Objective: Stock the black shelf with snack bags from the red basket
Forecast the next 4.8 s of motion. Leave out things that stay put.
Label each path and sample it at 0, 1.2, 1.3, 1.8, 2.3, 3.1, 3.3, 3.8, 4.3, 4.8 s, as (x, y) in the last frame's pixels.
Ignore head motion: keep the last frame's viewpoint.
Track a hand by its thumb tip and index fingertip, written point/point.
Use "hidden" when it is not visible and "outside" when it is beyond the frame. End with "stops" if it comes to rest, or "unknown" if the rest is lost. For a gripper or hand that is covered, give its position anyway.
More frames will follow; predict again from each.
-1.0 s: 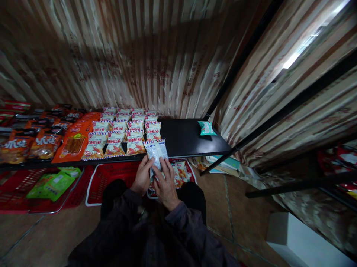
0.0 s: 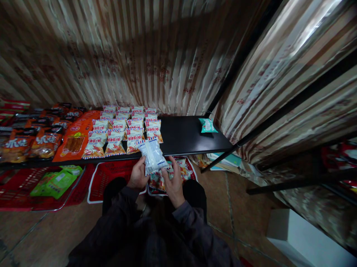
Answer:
white snack bag with red lettering and striped edges: (153, 156) (156, 160) (156, 161) (156, 162) (161, 161) (169, 158) (168, 157) (161, 138) (157, 137) (156, 137)
right hand: (163, 170)/(167, 159) (170, 169)/(171, 165) (170, 170)/(172, 161) (152, 189)/(156, 167) (165, 176)/(163, 162) (173, 165)/(174, 158) (171, 165)/(172, 159) (165, 146)/(164, 141) (162, 142)/(161, 140) (161, 143)/(160, 139)

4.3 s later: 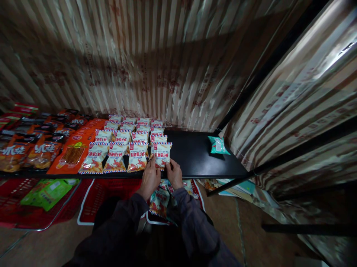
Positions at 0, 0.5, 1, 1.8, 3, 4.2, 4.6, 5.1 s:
left hand: (158, 168)/(156, 156) (157, 170)/(157, 159) (158, 173)/(158, 161) (159, 176)/(158, 163) (161, 188)/(161, 172) (161, 188)/(162, 174) (157, 182)/(160, 170) (156, 179)/(158, 165)
right hand: (167, 162)/(166, 159) (166, 162)/(165, 157) (165, 159)/(168, 151) (162, 156)/(168, 147) (164, 162)/(167, 153) (163, 162)/(167, 153) (163, 156)/(168, 148) (162, 156)/(167, 149)

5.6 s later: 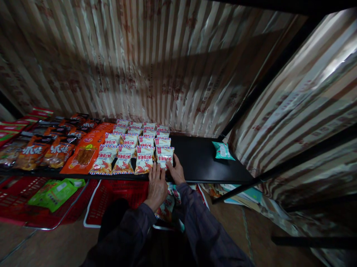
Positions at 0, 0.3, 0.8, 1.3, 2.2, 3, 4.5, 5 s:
white snack bag with red lettering and striped edges: (164, 159) (164, 159) (170, 165) stops
white snack bag with red lettering and striped edges: hidden hidden hidden (166, 207) (166, 207) (165, 205) (182, 190) (181, 187)
left hand: (164, 182)/(165, 169) (164, 183)/(165, 170) (165, 209)/(169, 202) (157, 221)/(158, 209) unknown
right hand: (168, 160)/(173, 153) (168, 162)/(173, 155) (186, 189)/(185, 182) (188, 210)/(189, 198) (181, 214)/(181, 201) (183, 207)/(181, 202) (194, 219)/(194, 204) (185, 214)/(187, 216)

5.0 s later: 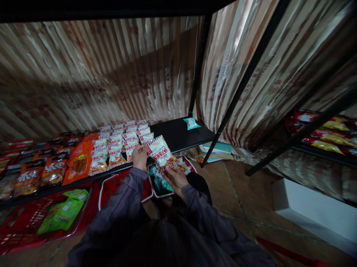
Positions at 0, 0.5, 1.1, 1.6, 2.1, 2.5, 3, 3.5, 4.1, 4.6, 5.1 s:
white snack bag with red lettering and striped edges: (162, 154) (160, 154) (158, 153) (157, 154) (156, 158) (154, 158) (157, 156) (163, 155) (164, 150) (163, 151) (161, 150)
left hand: (149, 144)/(147, 147) (144, 141)/(143, 144) (144, 141)/(142, 142) (152, 141)/(150, 141) (150, 143)/(148, 145) (147, 142)/(145, 142) (151, 140)/(149, 141) (156, 140)/(154, 140) (154, 140)/(153, 139) (151, 143)/(150, 141) (150, 142)/(148, 142)
right hand: (166, 167)/(170, 169) (166, 166)/(168, 167) (164, 165)/(167, 167) (164, 165)/(166, 166) (171, 162)/(172, 162) (168, 163)/(171, 166) (172, 159)/(174, 162) (177, 156)/(179, 159) (175, 160)/(176, 161) (172, 167)/(167, 166) (171, 171)/(165, 169)

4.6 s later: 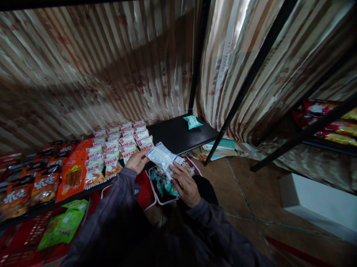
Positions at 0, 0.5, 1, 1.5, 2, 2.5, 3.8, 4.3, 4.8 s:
white snack bag with red lettering and striped edges: (164, 159) (161, 158) (162, 161) (172, 168) (160, 167) (162, 166) (165, 164) (164, 166) (162, 168)
left hand: (149, 150)/(148, 148) (148, 151)/(145, 150) (149, 152)/(148, 153) (157, 154)/(157, 153) (149, 156)/(148, 154) (150, 154)/(148, 155) (154, 155)/(150, 156) (154, 156)/(150, 156) (153, 160)/(151, 159)
right hand: (175, 179)/(169, 178) (174, 184)/(167, 182) (182, 167)/(183, 164) (188, 173)/(192, 178) (178, 173)/(182, 176) (180, 167)/(184, 171) (183, 163)/(182, 154) (184, 166)/(177, 159) (178, 181)/(167, 167)

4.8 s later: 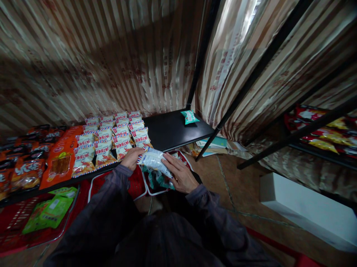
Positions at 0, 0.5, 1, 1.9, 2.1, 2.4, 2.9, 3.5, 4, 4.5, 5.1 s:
white snack bag with red lettering and striped edges: (156, 160) (162, 160) (163, 158) (164, 156) (167, 153) (165, 150) (164, 149) (166, 148) (166, 139) (161, 120) (154, 114)
left hand: (147, 152)/(145, 150) (149, 149)/(148, 150) (153, 147)/(150, 147) (153, 141)/(151, 143) (155, 142)/(153, 144) (164, 151)/(162, 150) (163, 151)/(161, 149) (164, 149)/(164, 149) (163, 139)/(165, 143) (158, 122)/(158, 124) (157, 118)/(152, 115)
right hand: (171, 174)/(161, 160) (168, 170)/(168, 156) (174, 162)/(170, 162) (169, 167)/(169, 167) (171, 165)/(172, 164) (169, 161)/(171, 161) (175, 156)/(173, 155) (174, 154)/(172, 153) (173, 145)/(172, 142) (166, 125)/(165, 124) (158, 118)/(159, 116)

